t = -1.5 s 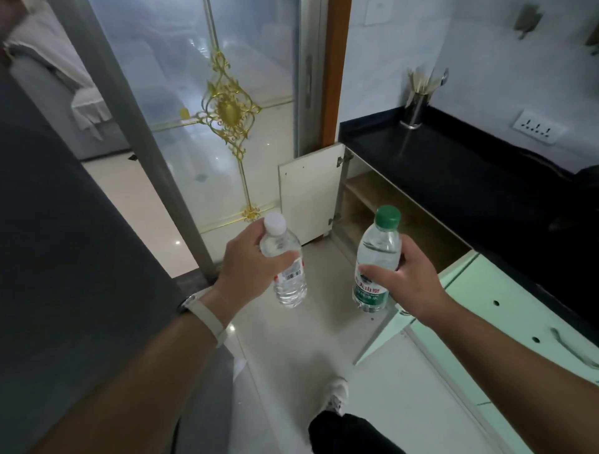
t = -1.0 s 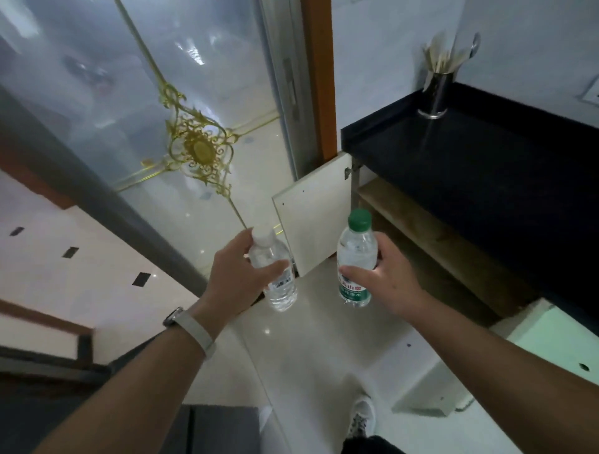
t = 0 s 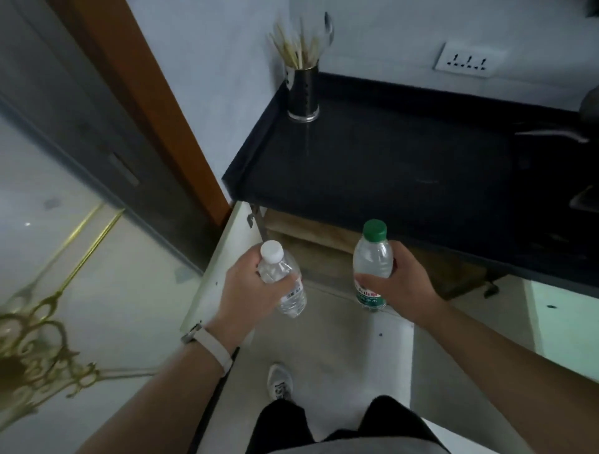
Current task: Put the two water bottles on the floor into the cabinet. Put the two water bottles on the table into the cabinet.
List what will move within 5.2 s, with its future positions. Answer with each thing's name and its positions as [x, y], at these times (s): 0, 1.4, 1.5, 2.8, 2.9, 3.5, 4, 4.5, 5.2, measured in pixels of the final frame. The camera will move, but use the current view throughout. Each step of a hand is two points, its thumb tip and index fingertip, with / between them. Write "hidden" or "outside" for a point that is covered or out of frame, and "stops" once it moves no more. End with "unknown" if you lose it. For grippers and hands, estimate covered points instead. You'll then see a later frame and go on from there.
clear water bottle with white cap and red label: [283, 280] [315, 277] [314, 274] [333, 206] [333, 204] [332, 206] [329, 211] hidden hidden
water bottle with green cap and green-white label: [373, 266] [339, 269] [339, 265] [366, 207] [367, 206] [365, 210] [360, 218] hidden hidden
left hand: [294, 274]/[280, 255] [320, 273]/[312, 260] [317, 268]/[311, 255] [339, 190]/[336, 186] [341, 188]/[336, 181] [335, 208]/[327, 190] [317, 251]/[314, 235] [302, 272]/[299, 254] [372, 248]/[382, 224]
right hand: [356, 277]/[372, 250] [335, 271]/[341, 259] [335, 266]/[340, 254] [359, 200]/[368, 189] [360, 198]/[369, 188] [363, 211]/[370, 204] [340, 253]/[347, 240] [338, 275]/[342, 252] [431, 280]/[451, 249]

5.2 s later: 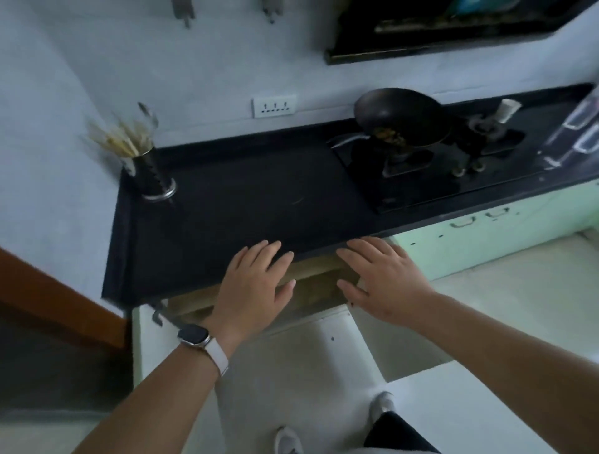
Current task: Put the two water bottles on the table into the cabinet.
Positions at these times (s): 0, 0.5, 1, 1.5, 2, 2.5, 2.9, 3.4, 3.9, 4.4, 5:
left hand: [289, 280]/[286, 257] [433, 257]/[427, 230] outside outside outside outside outside outside outside outside outside
right hand: [340, 280]/[339, 249] [507, 269]/[498, 249] outside outside outside outside outside outside outside outside outside

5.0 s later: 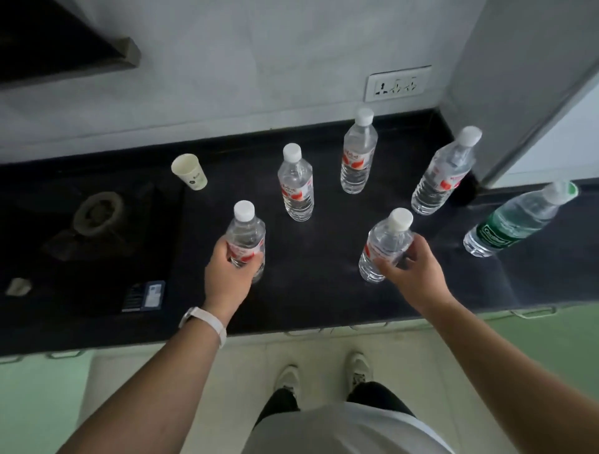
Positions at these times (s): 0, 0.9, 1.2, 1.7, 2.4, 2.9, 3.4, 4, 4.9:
clear water bottle with white cap and red label: [245, 242] [196, 325] [82, 431] outside outside outside outside outside outside
clear water bottle with white cap and red label: [385, 247] [297, 268] [196, 329] outside outside outside outside outside outside
left hand: [261, 255]/[240, 236] [215, 332]/[185, 316] [103, 440]/[59, 435] outside outside outside unknown
right hand: [372, 258]/[395, 235] [291, 286]/[298, 254] [178, 360]/[184, 319] outside outside outside outside outside outside

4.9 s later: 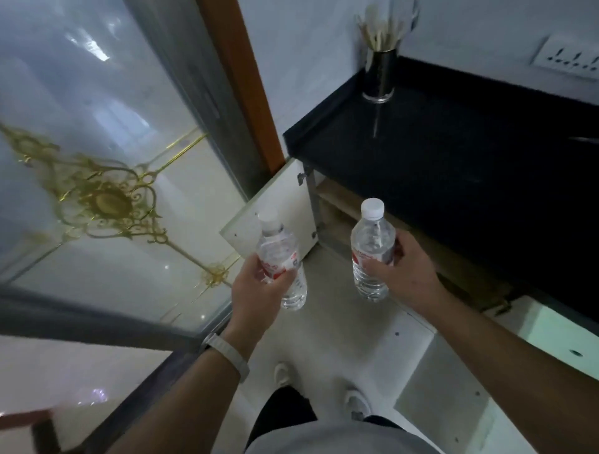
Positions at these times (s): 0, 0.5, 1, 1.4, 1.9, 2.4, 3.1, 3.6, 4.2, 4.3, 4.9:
clear water bottle with white cap and red label: [281, 262] [280, 205] [290, 201] [311, 215] [327, 234] [327, 219] [344, 189] [353, 181] [351, 184] [351, 184] hidden
clear water bottle with white cap and red label: [373, 251] [356, 221] [343, 213] [349, 228] [351, 241] [349, 229] [385, 204] [391, 196] [390, 196] [390, 196] hidden
left hand: [293, 272]/[281, 256] [289, 219]/[282, 204] [296, 212]/[291, 202] [317, 227]/[311, 217] [330, 242]/[327, 233] [330, 224]/[328, 215] [351, 191]/[348, 184] [360, 183]/[355, 175] [356, 194]/[351, 186] [356, 199]/[353, 187] [333, 226]/[334, 216]
right hand: [359, 259]/[378, 236] [342, 226]/[366, 216] [332, 218]/[351, 210] [340, 235]/[354, 225] [346, 246]/[354, 237] [345, 234]/[352, 223] [381, 204]/[391, 193] [386, 195]/[397, 184] [386, 204]/[395, 193] [385, 208]/[394, 196] [360, 232]/[368, 227]

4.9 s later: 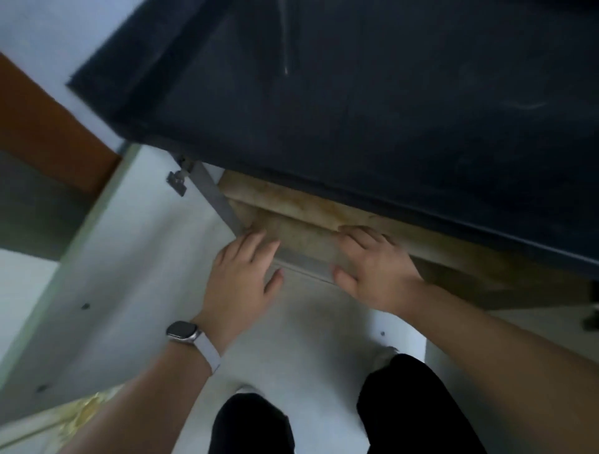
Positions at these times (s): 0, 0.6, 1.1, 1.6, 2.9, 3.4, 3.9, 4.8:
left hand: [276, 268]/[270, 244] [316, 323]/[305, 242] unknown
right hand: [337, 269]/[340, 246] [453, 324]/[429, 207] unknown

